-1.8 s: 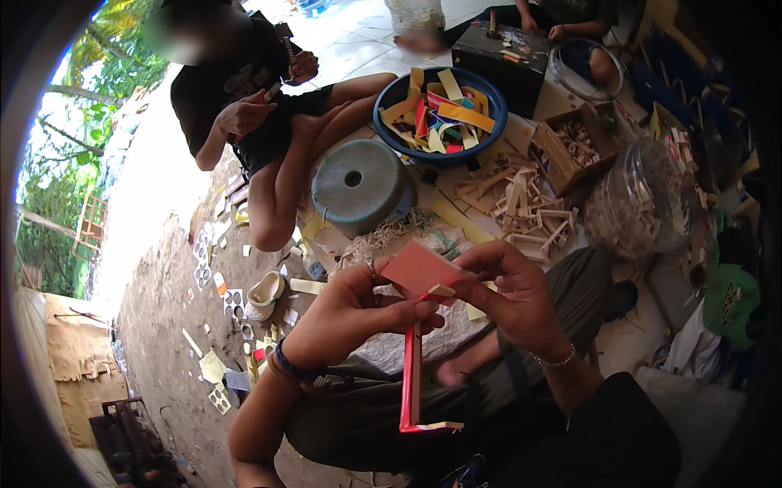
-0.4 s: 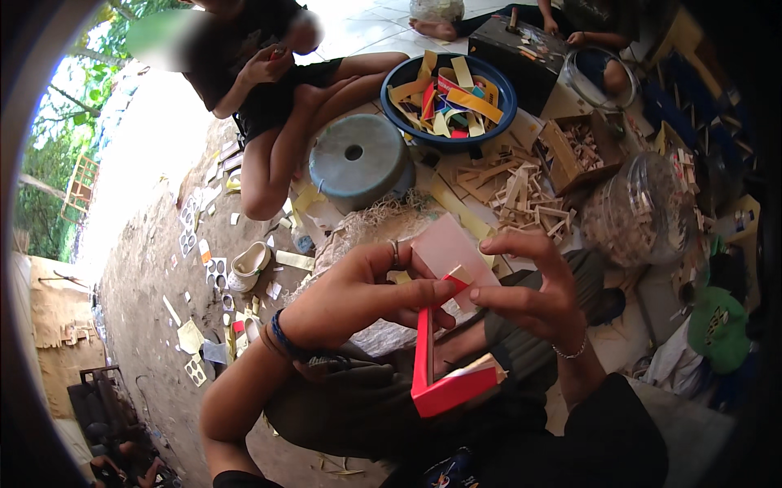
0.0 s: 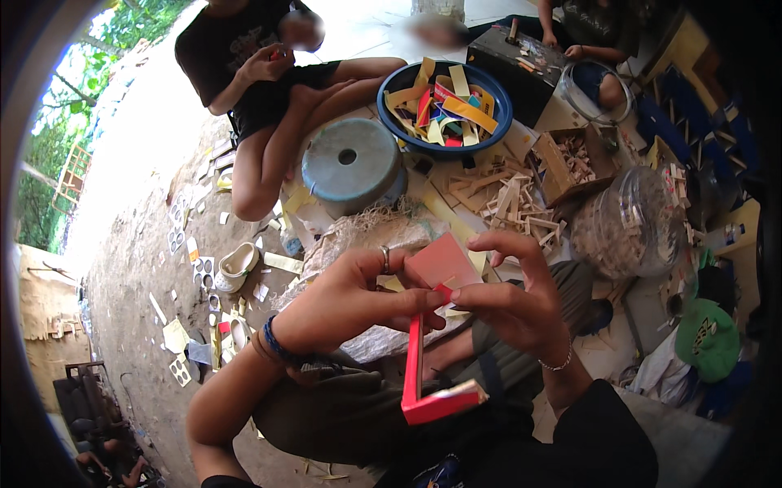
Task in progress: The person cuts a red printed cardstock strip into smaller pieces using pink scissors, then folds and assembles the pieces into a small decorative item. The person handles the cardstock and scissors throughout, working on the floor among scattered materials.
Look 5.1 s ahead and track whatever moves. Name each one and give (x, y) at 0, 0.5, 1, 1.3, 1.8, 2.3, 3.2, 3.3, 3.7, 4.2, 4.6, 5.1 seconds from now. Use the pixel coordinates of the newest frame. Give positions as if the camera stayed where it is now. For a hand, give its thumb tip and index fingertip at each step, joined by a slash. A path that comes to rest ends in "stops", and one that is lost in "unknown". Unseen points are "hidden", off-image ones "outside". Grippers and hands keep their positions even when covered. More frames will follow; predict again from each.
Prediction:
U-shaped wooden frame with red covering: (414, 357) (429, 354) (448, 355) (428, 359) (422, 336) (424, 323) (472, 348) (471, 349) (454, 350) (434, 338) (434, 337) (431, 345)
red adhesive cardstock piece: (442, 266) (433, 257) (438, 264) (435, 268) (427, 251) (416, 231) (432, 279) (435, 281) (439, 266) (427, 247) stops
left hand: (436, 300)/(437, 292) (434, 294)/(441, 276) (440, 304)/(443, 283) (438, 303)/(437, 284) (431, 269)/(427, 262) (416, 266)/(425, 248) (417, 292)/(426, 276) (419, 296)/(427, 279) (418, 292)/(423, 276) (408, 273)/(409, 262) (410, 276)/(413, 257) (413, 279)/(417, 256)
right hand: (465, 307)/(459, 297) (451, 294)/(450, 271) (450, 286)/(470, 213) (444, 290)/(468, 211) (433, 289)/(437, 256) (434, 271)/(432, 258) (445, 302)/(435, 286) (448, 302)/(438, 287) (447, 296)/(440, 285) (443, 275)/(442, 248) (443, 262)/(439, 242) (443, 259)/(427, 242)

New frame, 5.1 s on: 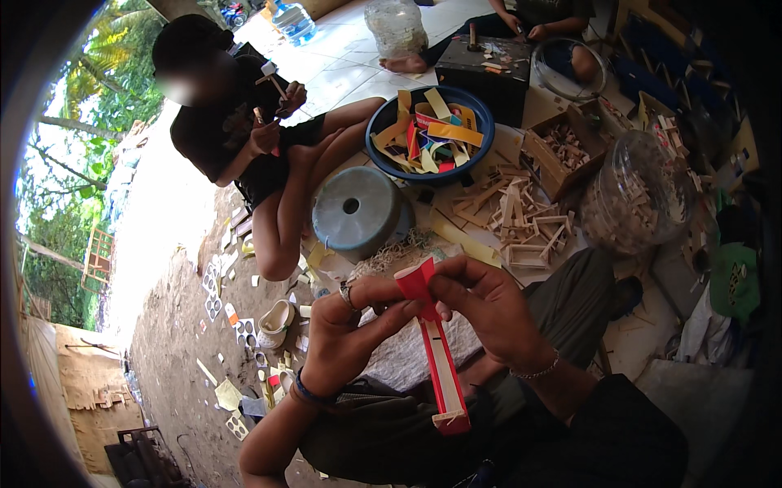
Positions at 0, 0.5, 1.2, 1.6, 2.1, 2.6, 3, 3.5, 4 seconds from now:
U-shaped wooden frame with red covering: (440, 366) (440, 370) (402, 354) (404, 308) (412, 295) (411, 295) (411, 298) (419, 305) (422, 306)
red adhesive cardstock piece: (418, 283) (411, 286) (413, 288) (402, 308) (408, 300) (409, 299) (407, 300) (413, 310) (419, 306)
left hand: (413, 312)/(412, 291) (408, 313)/(402, 292) (401, 314)/(394, 291) (411, 329)/(383, 280) (401, 306)/(388, 267) (397, 297)/(386, 263) (407, 317)/(392, 261) (402, 314)/(405, 295) (399, 303)/(412, 289)
right hand: (435, 289)/(421, 276) (433, 285)/(413, 278) (429, 294)/(415, 288) (430, 308)/(425, 285) (425, 333)/(431, 298) (425, 341)/(432, 296) (432, 343)/(431, 297) (435, 339)/(429, 298) (439, 328)/(437, 291)

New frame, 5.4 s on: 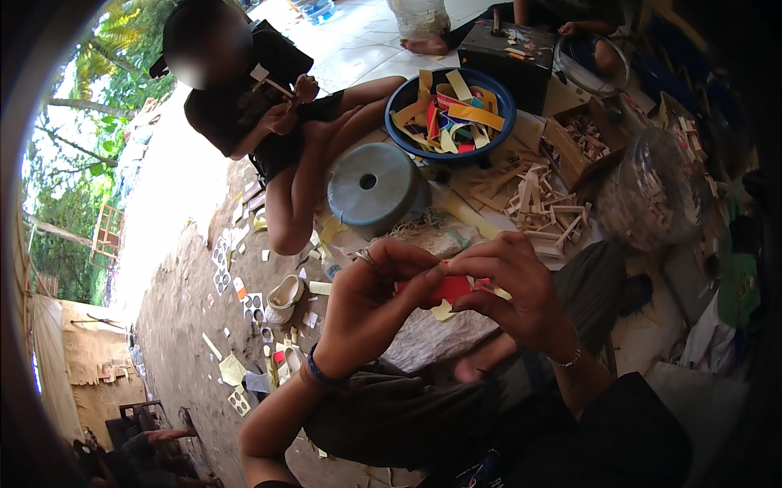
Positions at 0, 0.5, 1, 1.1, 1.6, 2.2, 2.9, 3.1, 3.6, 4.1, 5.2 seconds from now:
U-shaped wooden frame with red covering: (445, 283) (457, 257) (457, 257) (452, 257) (469, 235) (457, 233) (425, 236) (434, 236) (399, 228) (378, 224) (421, 225)
pink-handled scissors: (484, 285) (484, 285) (484, 285) (484, 285) (484, 285) (484, 285) (484, 285) (484, 285) (484, 285) (484, 285) (505, 280)
red adhesive cardstock piece: (440, 283) (452, 274) (451, 273) (445, 271) hidden hidden (436, 256) (447, 240) (453, 251) (444, 243) (438, 242)
left hand: (434, 275)/(428, 256) (423, 273)/(425, 263) (420, 268)/(418, 265) (417, 265)/(416, 262) (423, 276)/(423, 272) (421, 275)/(422, 261) (434, 271)/(408, 207) (440, 272)/(424, 219) (436, 276)/(434, 260) (426, 263)/(422, 253) (427, 254)/(426, 240)
right hand: (458, 307)/(454, 270) (467, 299)/(471, 255) (449, 301)/(453, 263) (450, 294)/(454, 261) (442, 294)/(444, 267) (435, 298)/(438, 268) (444, 276)/(439, 248) (446, 259)/(450, 227) (457, 254)/(450, 239) (478, 241)/(468, 230) (495, 316)/(495, 292)

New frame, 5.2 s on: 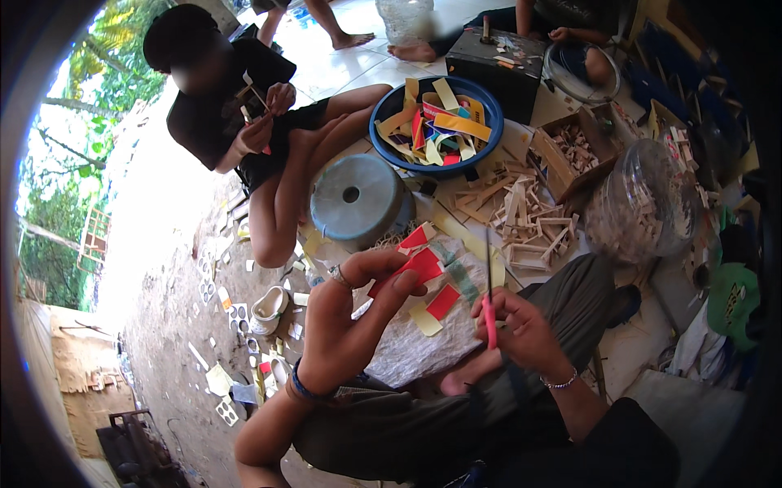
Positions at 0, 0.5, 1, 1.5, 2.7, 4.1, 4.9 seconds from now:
U-shaped wooden frame with red covering: (402, 250) (406, 253) (411, 264) (407, 270) (411, 268) (402, 263) (414, 326)
pink-handled scissors: (490, 299) (451, 316) (453, 315) (463, 322) (465, 316) (488, 299) hidden
red adhesive cardstock piece: (419, 267) (435, 289) (439, 291) (444, 291) (433, 292) hidden hidden
left hand: (408, 281)/(407, 265) (413, 299)/(413, 280) (421, 303)/(419, 292) (422, 308)/(419, 296) (425, 310)/(424, 292) (383, 286)/(384, 282) (410, 304)/(419, 285)
right hand: (479, 335)/(479, 310) (449, 367)/(463, 318) (450, 367)/(464, 316) (459, 369)/(471, 329) (464, 356)/(474, 331) (459, 314)/(446, 300) (453, 302)/(463, 276)

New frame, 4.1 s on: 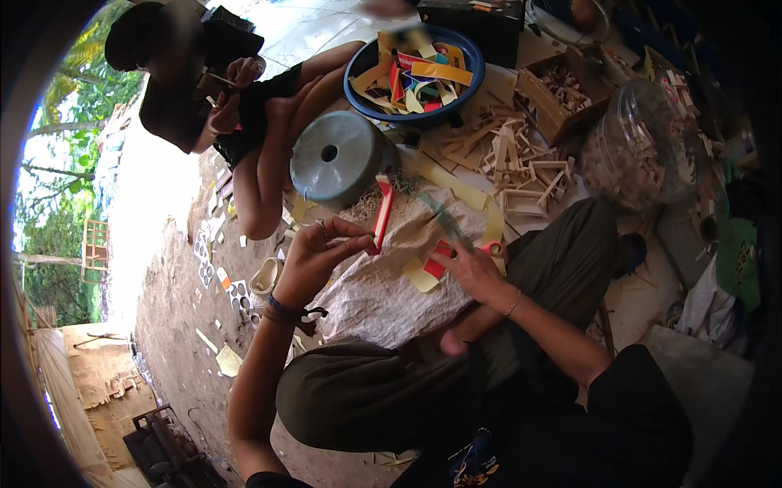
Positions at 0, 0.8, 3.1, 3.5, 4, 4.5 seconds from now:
U-shaped wooden frame with red covering: (382, 217) (398, 286) stops
red adhesive cardstock piece: (437, 259) (422, 264) (421, 262) stops
left hand: (364, 244)/(365, 240) (387, 260)/(398, 239) (421, 258)/(431, 234) (421, 257)/(426, 235) (411, 257)/(417, 232) (421, 257)/(427, 234)
right hand: (455, 267)/(439, 254) (436, 254)/(446, 225) (456, 256)/(447, 244) (450, 253)/(443, 240) stops

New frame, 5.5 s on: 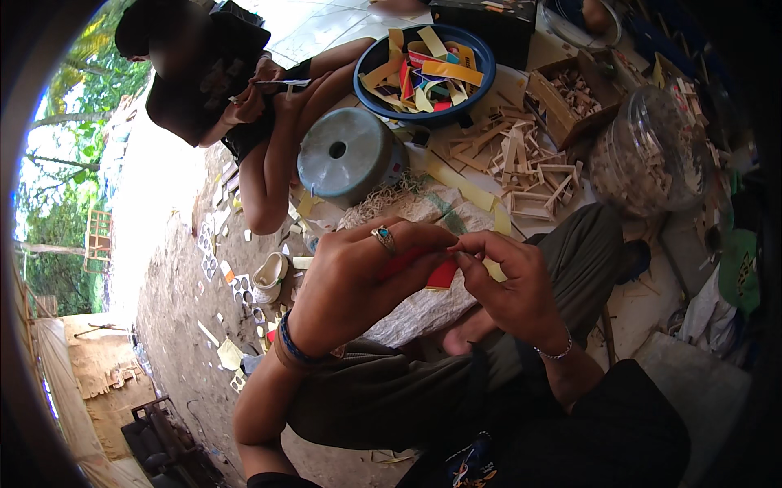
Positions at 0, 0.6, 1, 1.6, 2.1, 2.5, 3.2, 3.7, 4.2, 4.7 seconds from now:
U-shaped wooden frame with red covering: hidden hidden hidden (426, 273) (426, 273) (426, 273) (426, 273) (423, 276) (431, 280) (442, 246)
red adhesive cardstock piece: (430, 268) (421, 267) (421, 266) (423, 258) (448, 205) (438, 205) (437, 190) (491, 260) (480, 281) (461, 273)
left hand: (436, 264)/(443, 238) (427, 266)/(430, 236) (424, 263)/(433, 233) (425, 254)/(433, 226) (442, 253)/(445, 226) (410, 229)/(389, 181) (403, 205)/(394, 186) (431, 268)/(438, 256) (429, 259)/(433, 247) (435, 278)/(431, 231)
right hand: (460, 262)/(455, 248) (469, 267)/(453, 254) (472, 268)/(461, 257) (467, 262)/(453, 254) (466, 242)/(454, 228) (478, 234)/(474, 227) (443, 230)/(447, 211) (492, 246)/(495, 244) (480, 262)/(478, 256) (464, 242)/(465, 225)

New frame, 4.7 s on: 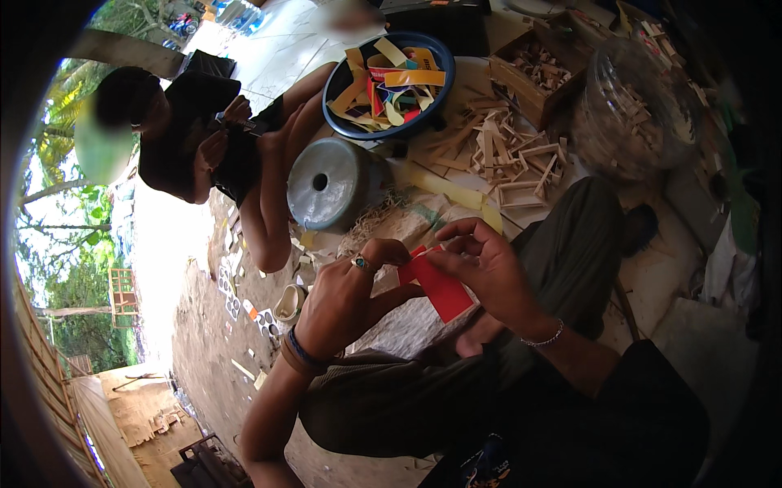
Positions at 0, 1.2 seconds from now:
U-shaped wooden frame with red covering: (408, 268) (397, 255)
left hand: (417, 295)/(400, 253) (414, 304)/(419, 274)
right hand: (437, 257)/(438, 238) (441, 266)/(433, 258)

